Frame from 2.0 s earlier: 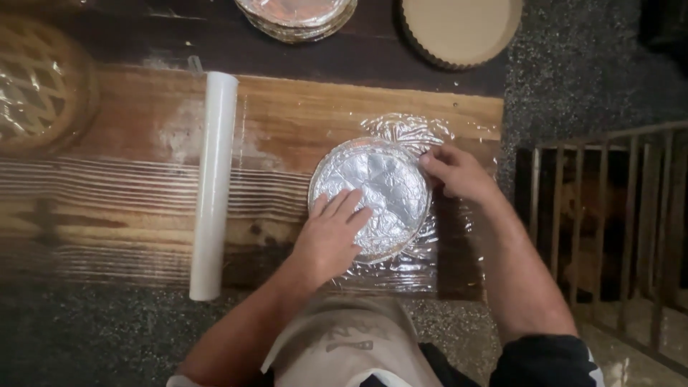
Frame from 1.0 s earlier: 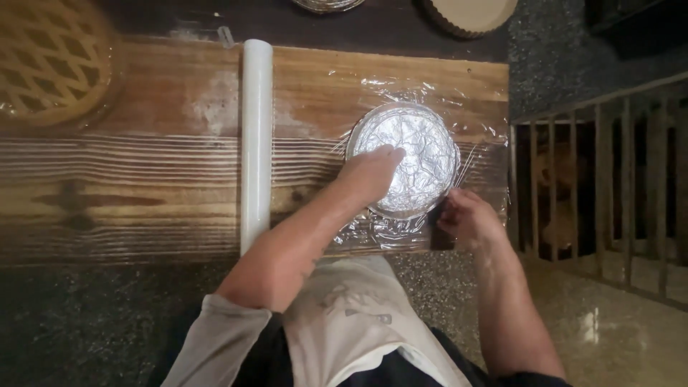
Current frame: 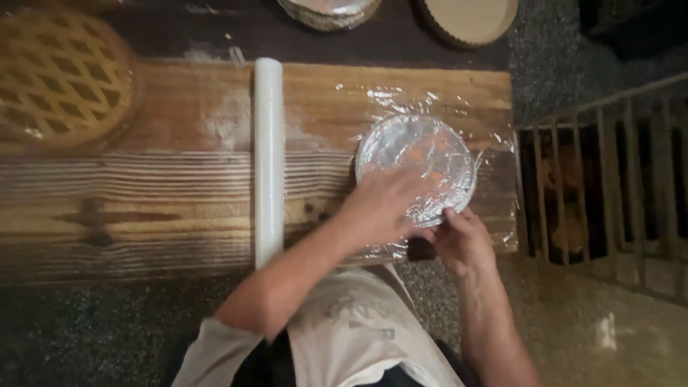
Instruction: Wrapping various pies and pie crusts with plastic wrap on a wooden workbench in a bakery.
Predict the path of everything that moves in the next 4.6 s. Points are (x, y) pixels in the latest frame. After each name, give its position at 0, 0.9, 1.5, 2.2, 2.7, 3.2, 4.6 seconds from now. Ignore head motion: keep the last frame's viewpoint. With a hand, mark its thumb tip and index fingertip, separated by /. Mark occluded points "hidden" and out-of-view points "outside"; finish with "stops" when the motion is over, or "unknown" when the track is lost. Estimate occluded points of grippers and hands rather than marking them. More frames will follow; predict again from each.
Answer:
aluminum foil pie pan: (415, 172) outside outside outside stops
fluted brown paper pie pan: (469, 13) (469, 13) (469, 13) (477, 0) outside (417, 174) (417, 172)
roll of plastic wrap: (269, 163) (269, 163) (269, 163) (269, 163) (269, 163) (269, 163) (231, 178)
left hand: (409, 215)/(431, 185) outside outside (387, 73)/(386, 73) (386, 119)/(364, 95) (401, 172)/(376, 138) (226, 150)/(209, 109)
right hand: (446, 210)/(445, 206) outside outside (439, 22)/(441, 18) outside (472, 169)/(474, 162) (248, 65)/(265, 61)

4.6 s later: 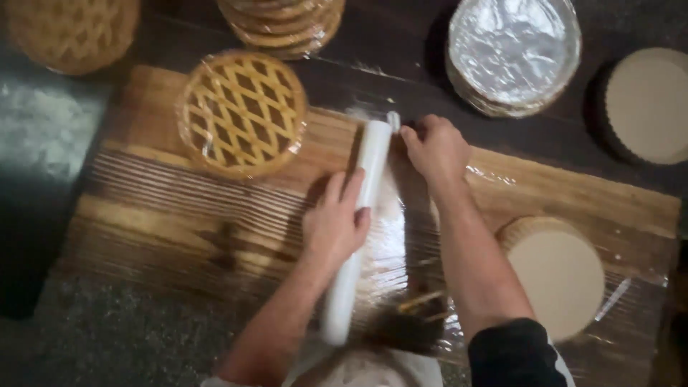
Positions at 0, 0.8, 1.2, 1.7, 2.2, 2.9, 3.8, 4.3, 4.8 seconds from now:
roll of plastic wrap: (356, 231) (338, 222) (338, 220) (345, 218) (342, 221) (335, 215) (336, 217) (346, 211) (318, 192)
razor blade: (393, 121) (388, 112) (387, 102) hidden hidden hidden (412, 120) stops
sheet of clear plastic wrap: (414, 258) (414, 258) (414, 258) (414, 258) (414, 258) (414, 258) (414, 258) (414, 258) (473, 229)
left hand: (367, 210)/(366, 170) (353, 216)/(347, 166) (352, 215)/(346, 164) (362, 216)/(346, 160) (359, 217)/(345, 162) (351, 214)/(339, 157) (354, 215)/(342, 155) (357, 211)/(354, 161) (386, 176)/(400, 158)
right hand: (406, 131)/(421, 128) (389, 116)/(396, 117) (385, 119)/(393, 110) (550, 268)/(560, 265) (516, 266)/(522, 266) (403, 129)/(409, 131) (416, 120)/(421, 109) (430, 156)/(429, 135) (423, 166)/(424, 140)

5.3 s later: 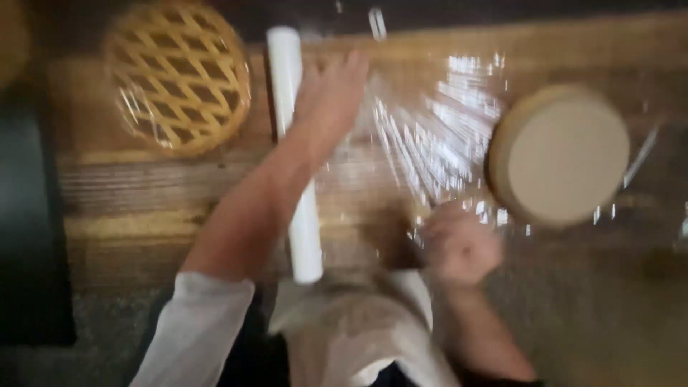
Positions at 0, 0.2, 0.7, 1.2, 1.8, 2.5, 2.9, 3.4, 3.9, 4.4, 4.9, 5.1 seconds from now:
sheet of clear plastic wrap: (462, 145) (466, 158) (488, 155) (588, 165) (577, 172) (585, 169) (558, 169) (527, 164) (520, 170) (521, 174) (536, 175) (532, 173)
left hand: (340, 101)/(361, 62) (335, 99)/(362, 56) (424, 218)/(459, 179) (584, 51)/(575, 50) (605, 52)/(582, 40) outside (642, 57)/(663, 74) (513, 66)/(535, 69) (608, 161)/(633, 130) (611, 159)/(615, 151) (561, 66)/(554, 56) (582, 85)/(572, 33)
right hand: (437, 244)/(433, 249) (426, 275)/(440, 270) (458, 254)/(456, 262) (603, 273)/(624, 268) (585, 264)/(600, 243) outside (664, 268)/(661, 257) (527, 302)/(535, 281) (619, 78)/(622, 72) (599, 119)/(586, 110) (583, 153)/(589, 131) (583, 155)/(588, 133)

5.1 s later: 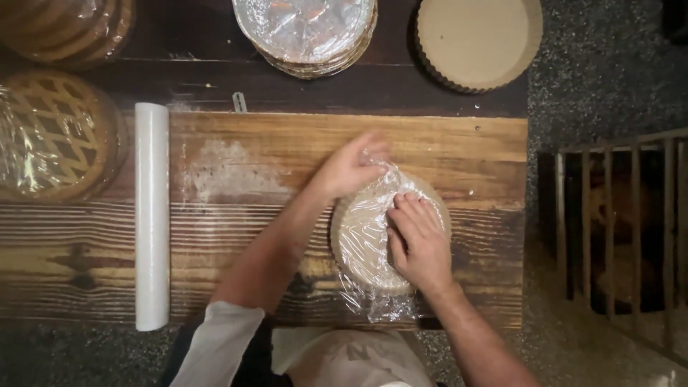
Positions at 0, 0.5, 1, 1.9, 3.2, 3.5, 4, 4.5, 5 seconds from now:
lattice-topped pie: hidden hidden hidden hidden hidden hidden (444, 314) (311, 249) (142, 206)
fluted brown paper pie pan: (388, 230) (388, 231) (386, 229) (392, 229) (411, 236) (412, 232) hidden hidden hidden
sheet of clear plastic wrap: (387, 236) (388, 244) (387, 241) (389, 237) (411, 237) (413, 233) (444, 314) (311, 249) (142, 206)
left hand: (383, 169)/(377, 125) (400, 229)/(415, 197) (408, 288)/(420, 221) (363, 313)/(358, 306) (388, 251)/(348, 189) (399, 235)/(369, 208) (496, 325)/(506, 251) (220, 236)/(248, 228) outside/(44, 215)
right hand: (387, 229)/(388, 211) (427, 230)/(424, 222) (434, 299)/(431, 308) (401, 254)/(395, 240) (438, 255)/(473, 217) (455, 258)/(480, 223) (515, 269)/(470, 230) (361, 223)/(345, 203) (165, 153)/(178, 150)

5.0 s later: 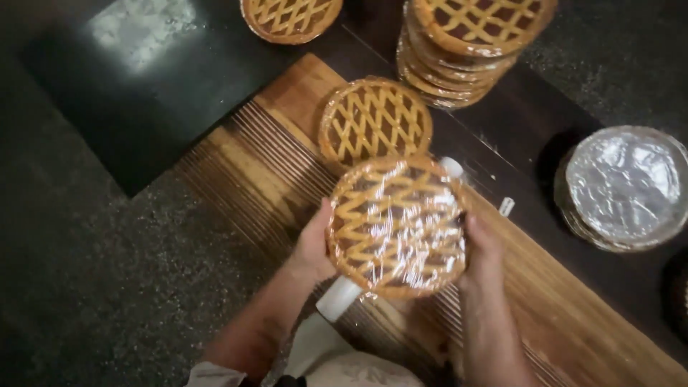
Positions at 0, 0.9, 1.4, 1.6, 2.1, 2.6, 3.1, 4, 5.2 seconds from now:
lattice-topped pie: (398, 227) (378, 118) (379, 126) stops
roll of plastic wrap: (346, 290) (346, 290) (346, 290) (403, 245) (380, 256) (481, 321) outside outside (468, 285)
sheet of clear plastic wrap: (398, 227) (378, 118) (379, 126) stops
left hand: (329, 201)/(369, 199) (329, 132)/(318, 123) (292, 284)/(285, 271) (353, 322)/(326, 288) (341, 322)/(332, 306) outside outside outside (472, 328)/(461, 295)
right hand: (473, 221)/(466, 216) (427, 97)/(432, 81) (478, 151)/(484, 152) (452, 170)/(461, 166) (462, 217)/(468, 182) (574, 288)/(575, 292) outside outside outside

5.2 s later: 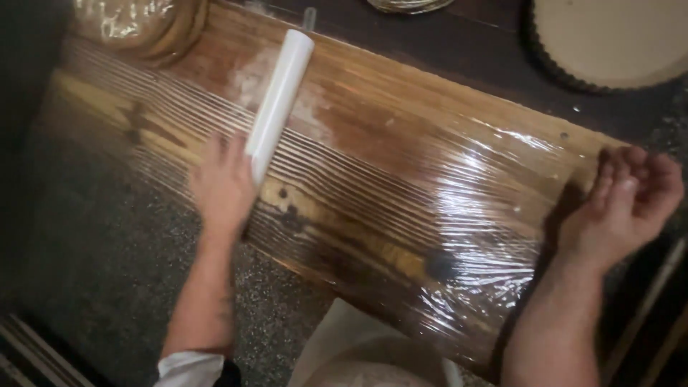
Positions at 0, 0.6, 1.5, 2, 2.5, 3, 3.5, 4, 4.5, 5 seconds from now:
roll of plastic wrap: (269, 124) (232, 102) (230, 100) (264, 110) (264, 110) (264, 110) (264, 110) (198, 78) (249, 119) (268, 120)
left hand: (254, 158)/(240, 129) (220, 140)/(204, 115) (232, 142)/(206, 111) (205, 262)/(210, 240) (117, 276)/(129, 271) outside (56, 50)/(69, 41) (149, 107)/(159, 91) (228, 161)/(227, 134) (258, 178)/(244, 146)
right hand: (627, 176)/(658, 164) (626, 171)/(648, 159) outside/(659, 194) (307, 328)/(300, 317) (215, 247)/(227, 229) outside (101, 52)/(103, 48) (380, 175)/(425, 148) (536, 241)/(595, 209) (483, 305)/(532, 267)

